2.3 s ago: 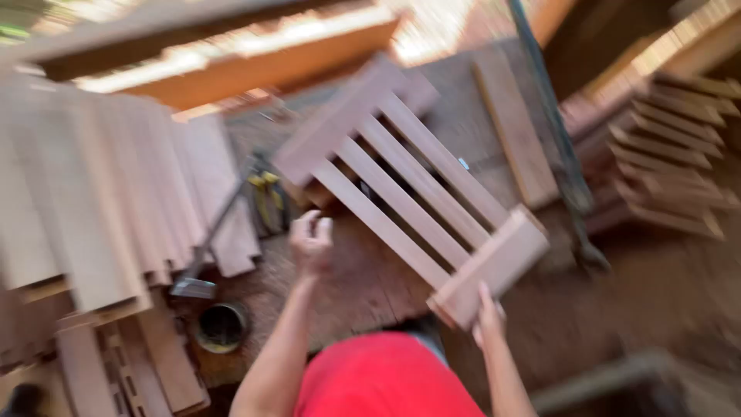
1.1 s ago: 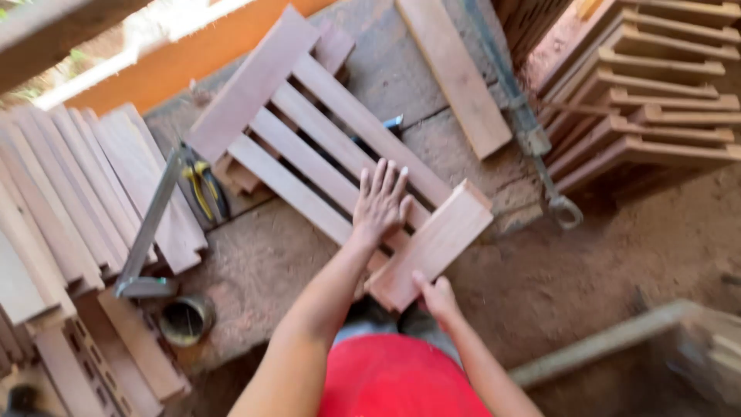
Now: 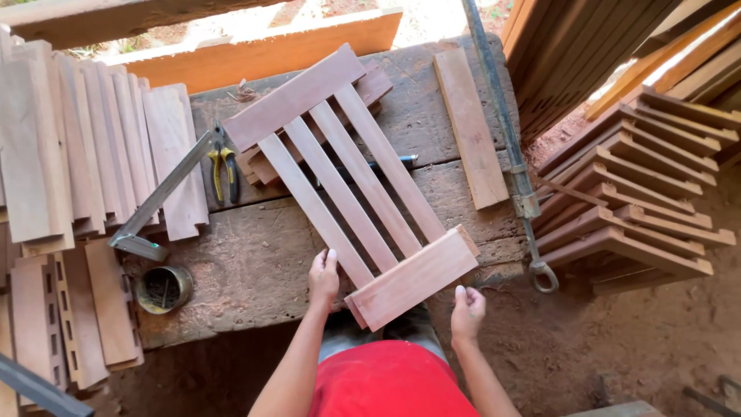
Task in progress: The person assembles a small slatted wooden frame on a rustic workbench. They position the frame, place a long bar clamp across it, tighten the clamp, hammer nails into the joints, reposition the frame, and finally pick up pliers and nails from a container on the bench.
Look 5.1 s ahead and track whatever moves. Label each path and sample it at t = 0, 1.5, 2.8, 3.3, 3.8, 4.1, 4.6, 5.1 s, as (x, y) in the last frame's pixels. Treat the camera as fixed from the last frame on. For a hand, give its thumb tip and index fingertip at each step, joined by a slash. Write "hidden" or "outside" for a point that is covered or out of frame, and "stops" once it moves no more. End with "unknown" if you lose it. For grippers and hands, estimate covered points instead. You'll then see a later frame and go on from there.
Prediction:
flat wooden plank: (470, 127) (246, 293) (298, 269) (300, 280) (376, 256) (384, 254) (380, 259) (377, 253)
left hand: (334, 251)/(330, 250) (252, 337)/(224, 316) (268, 336)/(238, 303) (256, 348)/(237, 316) (333, 302)/(330, 262) (321, 311)/(319, 267) (318, 316)/(306, 261) (319, 93)/(297, 67)
right hand: (459, 284)/(468, 289) (397, 247)/(407, 218) (416, 284)/(400, 291) (404, 295)/(393, 301) (398, 301)/(388, 309) (397, 291)/(399, 308) (384, 307)/(378, 315) (424, 287)/(407, 285)

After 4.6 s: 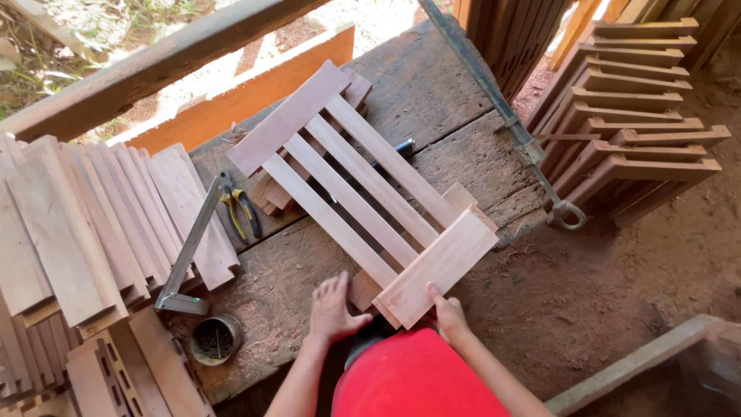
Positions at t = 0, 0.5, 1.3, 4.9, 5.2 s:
long metal bar clamp: (486, 87) (486, 87) (486, 87) (406, 235) (385, 229)
left hand: (371, 317)/(343, 270) (311, 109)/(284, 93) (295, 90)/(290, 116) (284, 194)/(254, 174) (282, 198)/(235, 180)
right hand: (433, 287)/(428, 298) (463, 258)/(445, 263) (447, 262)/(456, 277) (442, 298)/(447, 284) (432, 293)/(434, 281)

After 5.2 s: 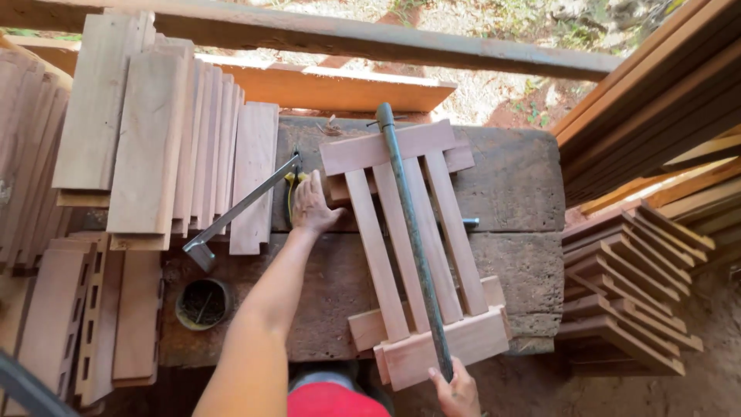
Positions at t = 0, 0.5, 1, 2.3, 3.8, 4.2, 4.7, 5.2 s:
long metal bar clamp: (428, 295) (427, 296) (439, 300) (443, 317) (444, 318) (443, 317) (435, 299) (440, 307)
left hand: (341, 209)/(312, 171) (413, 386)/(427, 353) (409, 391)/(406, 335) (468, 366)/(460, 365) (473, 390)/(466, 382) (473, 390)/(466, 381) (446, 351)/(433, 330) (423, 291)/(439, 264)
right hand: (435, 375)/(440, 363) (427, 375)/(436, 364) (444, 371)/(454, 358) (475, 385)/(477, 366) outside outside outside outside

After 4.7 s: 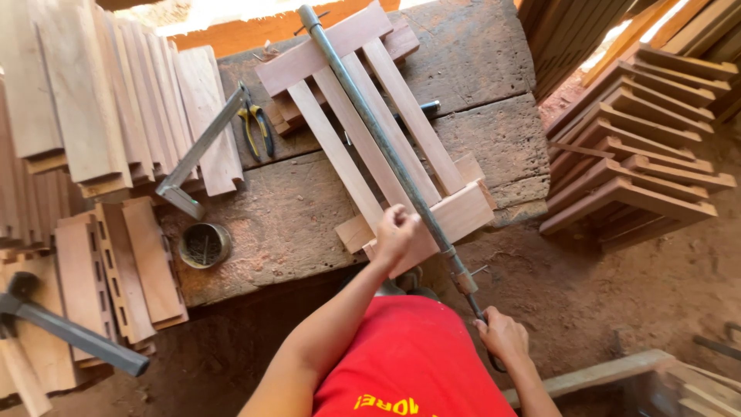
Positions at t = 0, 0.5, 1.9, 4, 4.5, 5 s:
left hand: (414, 219)/(403, 208) (386, 176)/(395, 146) (396, 186)/(391, 161) (390, 183)/(388, 162) (391, 190)/(388, 165) (398, 169)/(396, 165)
right hand: (479, 320)/(489, 322) (476, 318)/(487, 316) (505, 337)/(503, 343) unknown

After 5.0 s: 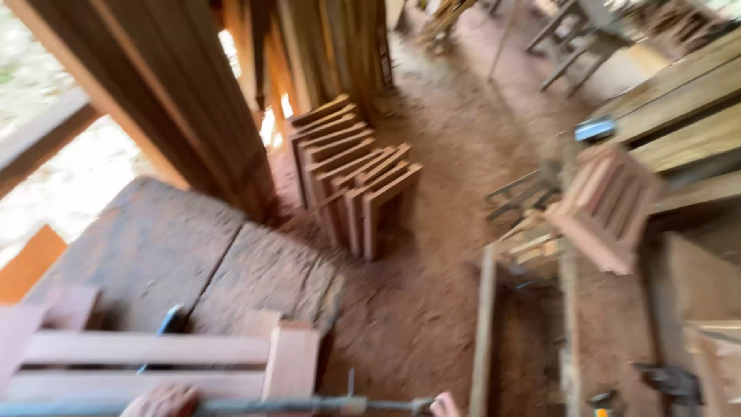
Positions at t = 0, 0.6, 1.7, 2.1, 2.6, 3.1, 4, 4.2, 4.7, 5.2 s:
long metal bar clamp: (214, 407) (226, 402) (230, 399) (235, 403) (246, 395) (235, 396) (243, 393) stops
left hand: (199, 397)/(193, 397) outside/(186, 406) outside/(299, 415) outside (351, 384)/(344, 392) (351, 392)/(344, 397) (352, 390)/(345, 395) (354, 389)/(347, 395) (354, 390)/(346, 395) (356, 398)/(348, 402)
right hand: (435, 400)/(436, 395) (441, 390)/(435, 398) (439, 389)/(435, 392) outside/(425, 385) (425, 414)/(423, 394) outside/(413, 400) outside/(419, 387) (428, 414)/(427, 391) outside/(418, 407) outside

